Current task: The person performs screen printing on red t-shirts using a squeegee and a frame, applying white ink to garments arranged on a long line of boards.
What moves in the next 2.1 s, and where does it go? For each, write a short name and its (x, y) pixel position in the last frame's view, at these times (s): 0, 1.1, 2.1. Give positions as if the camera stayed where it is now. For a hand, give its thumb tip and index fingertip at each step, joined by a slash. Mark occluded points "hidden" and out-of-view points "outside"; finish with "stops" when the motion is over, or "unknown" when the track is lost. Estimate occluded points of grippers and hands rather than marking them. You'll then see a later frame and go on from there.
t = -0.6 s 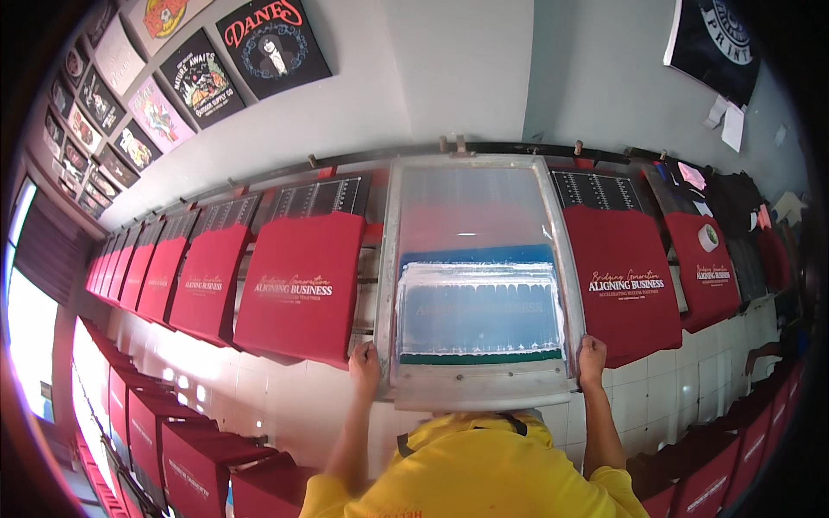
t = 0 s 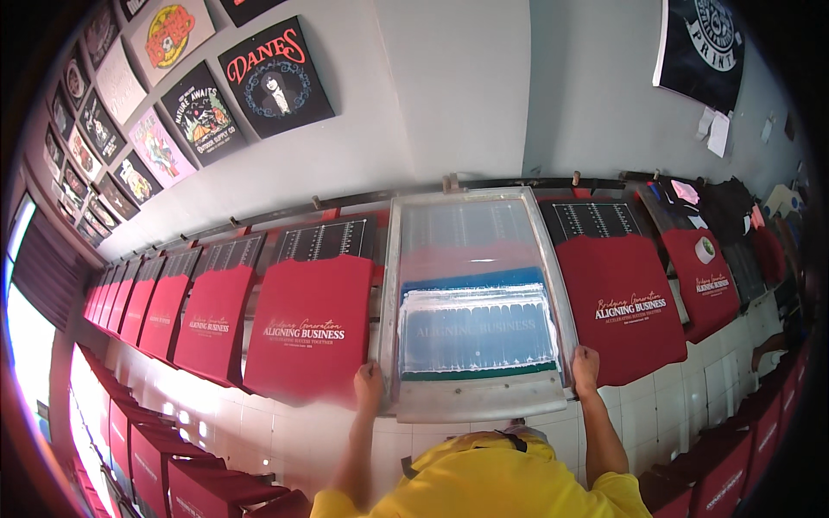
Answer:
left hand: (375, 365)/(376, 366) (380, 377)/(374, 364) (403, 407)/(415, 391)
right hand: (580, 347)/(577, 358) (572, 358)/(577, 350) (554, 403)/(549, 386)

